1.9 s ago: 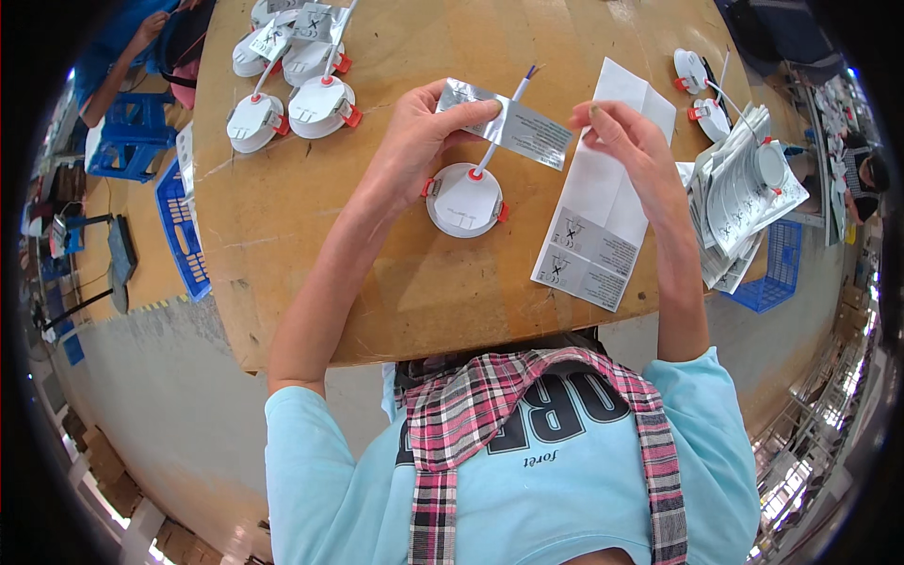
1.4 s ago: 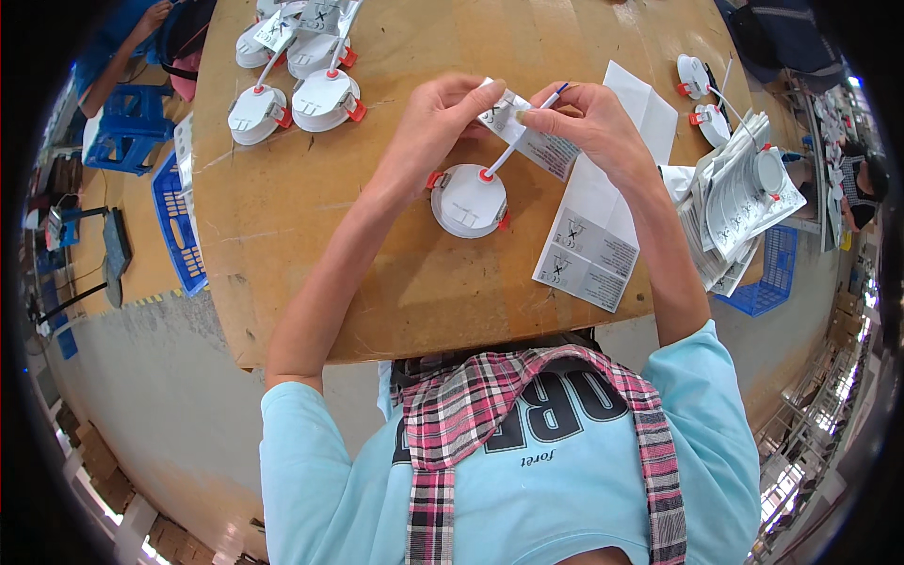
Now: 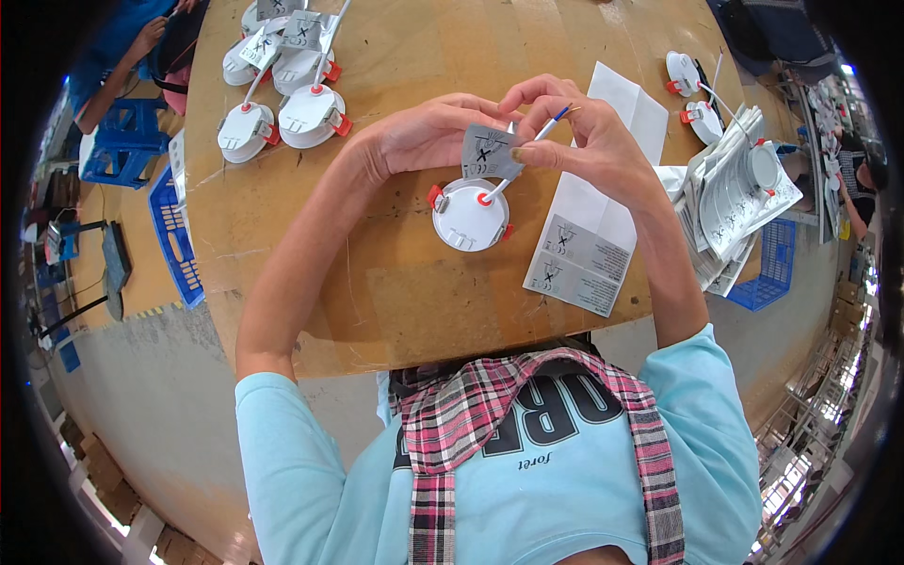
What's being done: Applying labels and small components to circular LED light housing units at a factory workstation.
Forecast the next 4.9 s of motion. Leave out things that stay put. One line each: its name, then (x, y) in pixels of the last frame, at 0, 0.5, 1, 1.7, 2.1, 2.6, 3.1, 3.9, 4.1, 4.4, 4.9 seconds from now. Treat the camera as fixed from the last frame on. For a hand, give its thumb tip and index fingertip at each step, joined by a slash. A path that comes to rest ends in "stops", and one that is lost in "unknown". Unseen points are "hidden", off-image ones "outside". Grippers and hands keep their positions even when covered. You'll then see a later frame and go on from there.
round white LED downlight with red clips and cable: (470, 215) (469, 212) (465, 209) (476, 207) (493, 218) (491, 216) (491, 216) (491, 216) (491, 216) (491, 216) (486, 222)
silver printed label: (492, 153) (508, 132) (502, 125) (516, 137) (542, 150) (500, 172) (474, 138) (459, 130) (460, 131) (466, 132) (469, 138)
left hand: (498, 119)/(523, 127) (487, 113)/(495, 121) (471, 99)/(489, 104) (484, 178)/(473, 169) (480, 172)/(462, 147) (488, 174)/(474, 170) (454, 144)/(452, 151) (434, 132)/(436, 129) (434, 132)/(440, 129) (441, 130)/(446, 131) (446, 123)/(447, 136)
right hand: (522, 161)/(529, 150) (530, 149)/(533, 137) (529, 135)/(524, 125) (517, 132)/(528, 136) (547, 151)/(557, 162) (526, 170)/(531, 151) (501, 137)/(504, 122) (481, 115)/(477, 113) (482, 114)/(478, 113) (491, 114)/(483, 112) (496, 107)/(489, 113)

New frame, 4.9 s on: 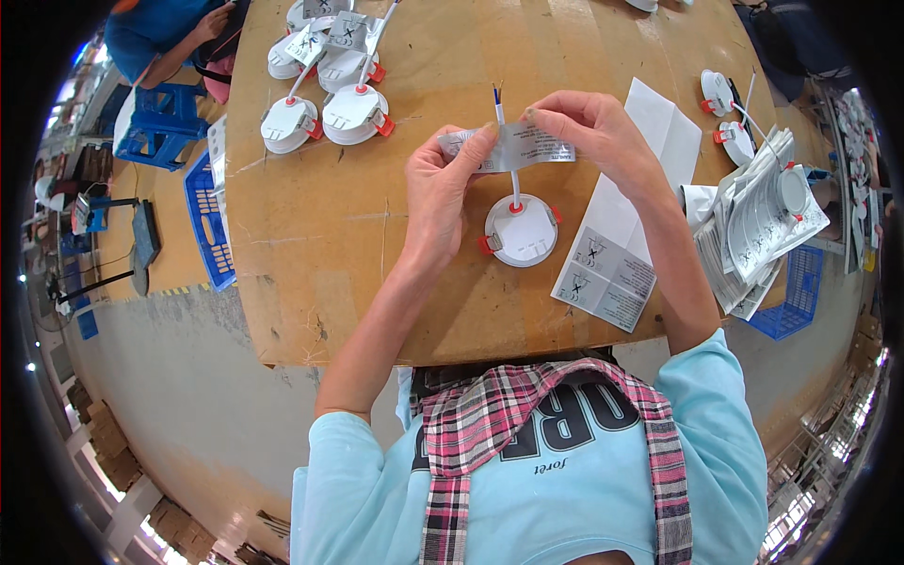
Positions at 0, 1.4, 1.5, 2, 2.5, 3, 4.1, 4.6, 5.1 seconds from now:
round white LED downlight with red clips and cable: (520, 230) (515, 247) (517, 242) (498, 229) (507, 222) (506, 215) (516, 219) (506, 206) (506, 204)
silver printed label: (508, 147) (519, 149) (530, 143) (511, 155) (506, 157) (507, 130) (535, 136) (560, 165) (553, 170)
left hand: (487, 131)/(487, 144) (546, 176)/(465, 97) (554, 172)/(475, 91) (526, 135)/(545, 118) (512, 129)/(539, 131) (491, 121)/(501, 120) (533, 180)/(520, 146) (512, 165)/(514, 144) (545, 157)/(531, 153)
right hand: (535, 118)/(528, 124) (544, 145)/(563, 155) (554, 137)/(568, 152) (536, 152)/(539, 148) (538, 151)/(543, 144) (539, 135)/(535, 120) (552, 128)/(546, 116) (578, 160)/(553, 91) (569, 174)/(571, 84)

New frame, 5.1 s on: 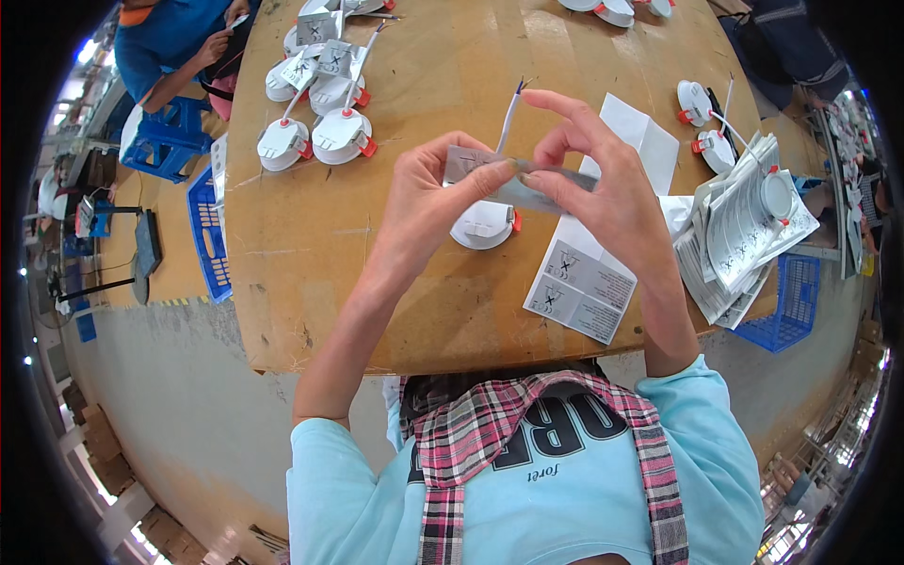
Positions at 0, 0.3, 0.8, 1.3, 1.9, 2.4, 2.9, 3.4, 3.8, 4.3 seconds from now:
round white LED downlight with red clips and cable: (482, 222) (482, 222) (482, 222) (482, 222) (480, 216) (482, 213) (485, 220) (469, 216) (466, 210) (474, 204)
silver printed label: (518, 182) (514, 159) (509, 143) (508, 141) (508, 139) (510, 145) (519, 147) (511, 140) (501, 153) (498, 138)
left hand: (509, 169)/(499, 167) (497, 148)/(488, 150) (494, 130)/(486, 130) (493, 125)/(485, 128) (492, 123)/(490, 126) (488, 124)/(492, 128) (500, 122)/(503, 127) (498, 137)/(450, 79) (529, 150)/(551, 136) (524, 128)/(550, 131)
right hand: (534, 185)/(534, 99) (551, 146)/(571, 77) (525, 139)/(524, 134) (523, 135)/(522, 123) (523, 135)/(518, 126) (525, 138)/(518, 130) (526, 140)/(533, 139) (532, 147)/(538, 144) (529, 151)/(530, 141) (538, 149)/(537, 136)

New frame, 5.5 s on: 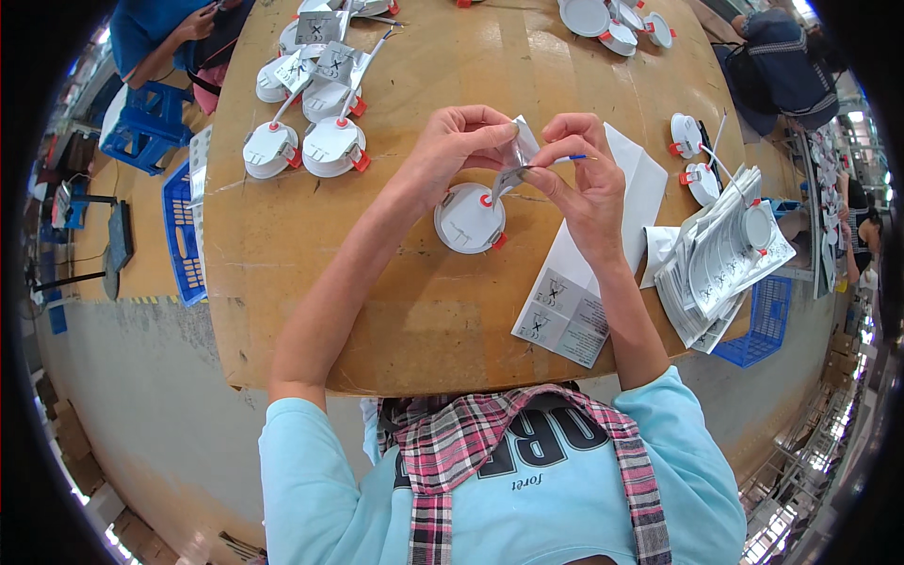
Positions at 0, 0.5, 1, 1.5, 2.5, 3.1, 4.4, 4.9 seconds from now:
round white LED downlight with red clips and cable: (469, 219) (480, 211) (483, 211) (480, 211) (490, 210) (490, 212) (494, 209) (502, 197)
silver printed label: (516, 157) (515, 143) (516, 144) (518, 143) (518, 147) (517, 145) (517, 135) (516, 120)
left hand: (512, 126)/(515, 136) (496, 122)/(506, 126) (495, 123)/(505, 121) (498, 124)/(506, 120) (493, 131)/(503, 123) (492, 129)/(504, 123) (499, 109)/(505, 114) (492, 102)/(501, 104)
right hand: (523, 172)/(539, 164) (537, 149)/(543, 148) (539, 147)/(542, 148) (541, 149)/(547, 151) (536, 146)/(543, 152) (537, 146)/(544, 152) (542, 138)/(540, 142) (539, 142)/(543, 125)

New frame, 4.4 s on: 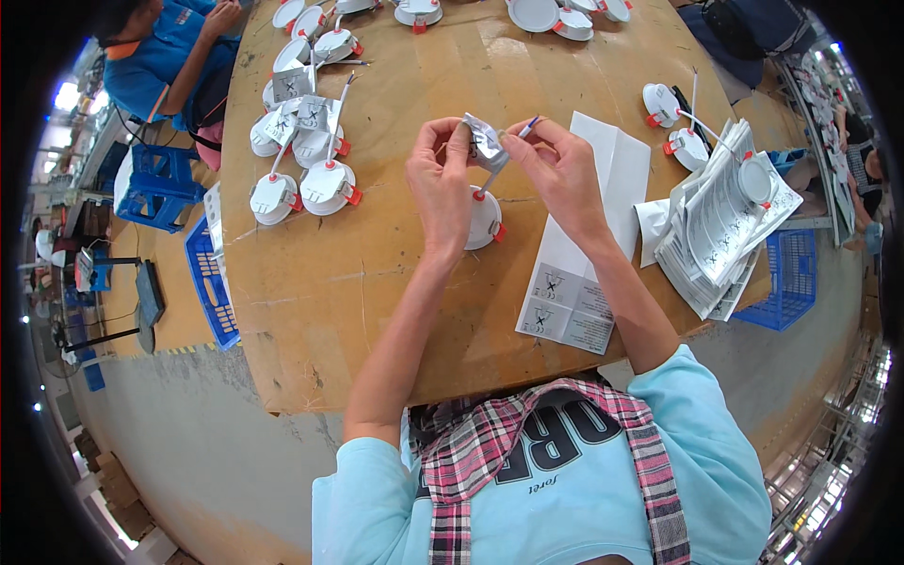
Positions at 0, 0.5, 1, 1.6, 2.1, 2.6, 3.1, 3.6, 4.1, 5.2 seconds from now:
round white LED downlight with red clips and cable: (477, 218) (481, 205) (485, 210) (498, 221) (517, 227) (515, 220) (514, 227) (509, 226) (517, 221) (500, 219)
silver printed label: (486, 144) (481, 131) (485, 139) (498, 152) (496, 152) (506, 147) (510, 150) (498, 151) (514, 149) (489, 148)
left hand: (464, 124)/(472, 126) (456, 119)/(467, 119) (454, 123)/(466, 124) (470, 127)/(479, 129) (475, 129)/(486, 140) (482, 129)/(494, 137) (488, 131)/(490, 141) (482, 130)/(486, 140) (496, 135)/(498, 142) (470, 127)/(477, 137)
right hand: (507, 142)/(509, 146) (504, 146)/(506, 130) (510, 139)/(513, 123) (520, 134)/(524, 130) (510, 138)/(512, 132) (526, 122)/(500, 120) (545, 122)/(515, 133) (511, 129)/(498, 134) (529, 125)/(516, 136) (492, 146)/(498, 149)

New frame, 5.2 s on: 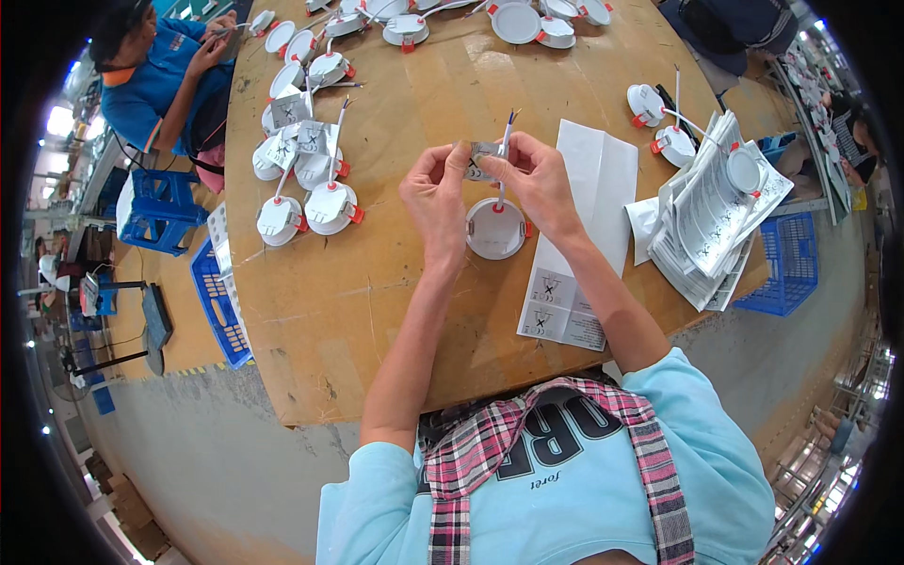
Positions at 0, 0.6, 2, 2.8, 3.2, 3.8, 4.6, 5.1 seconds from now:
round white LED downlight with red clips and cable: (496, 229) (491, 236) (463, 212) (455, 214) (427, 226) (448, 283) (352, 162) (336, 163)
silver printed label: (482, 161) (482, 164) (469, 142) (473, 149) (437, 154) (480, 196) (384, 112) hidden
left hand: (462, 143)/(469, 152) (456, 145)/(467, 152) (478, 230)/(463, 182) (470, 208)/(452, 178) (440, 210)/(438, 206) (454, 235)/(463, 258) (392, 155)/(383, 127) (422, 63)/(418, 44)
right hand: (483, 159)/(490, 161) (495, 144)/(487, 163) (488, 140)/(480, 155) (495, 149)/(484, 157) (497, 153)/(482, 148) (488, 192)/(469, 186) (540, 131)/(524, 126) (588, 110)/(574, 98)

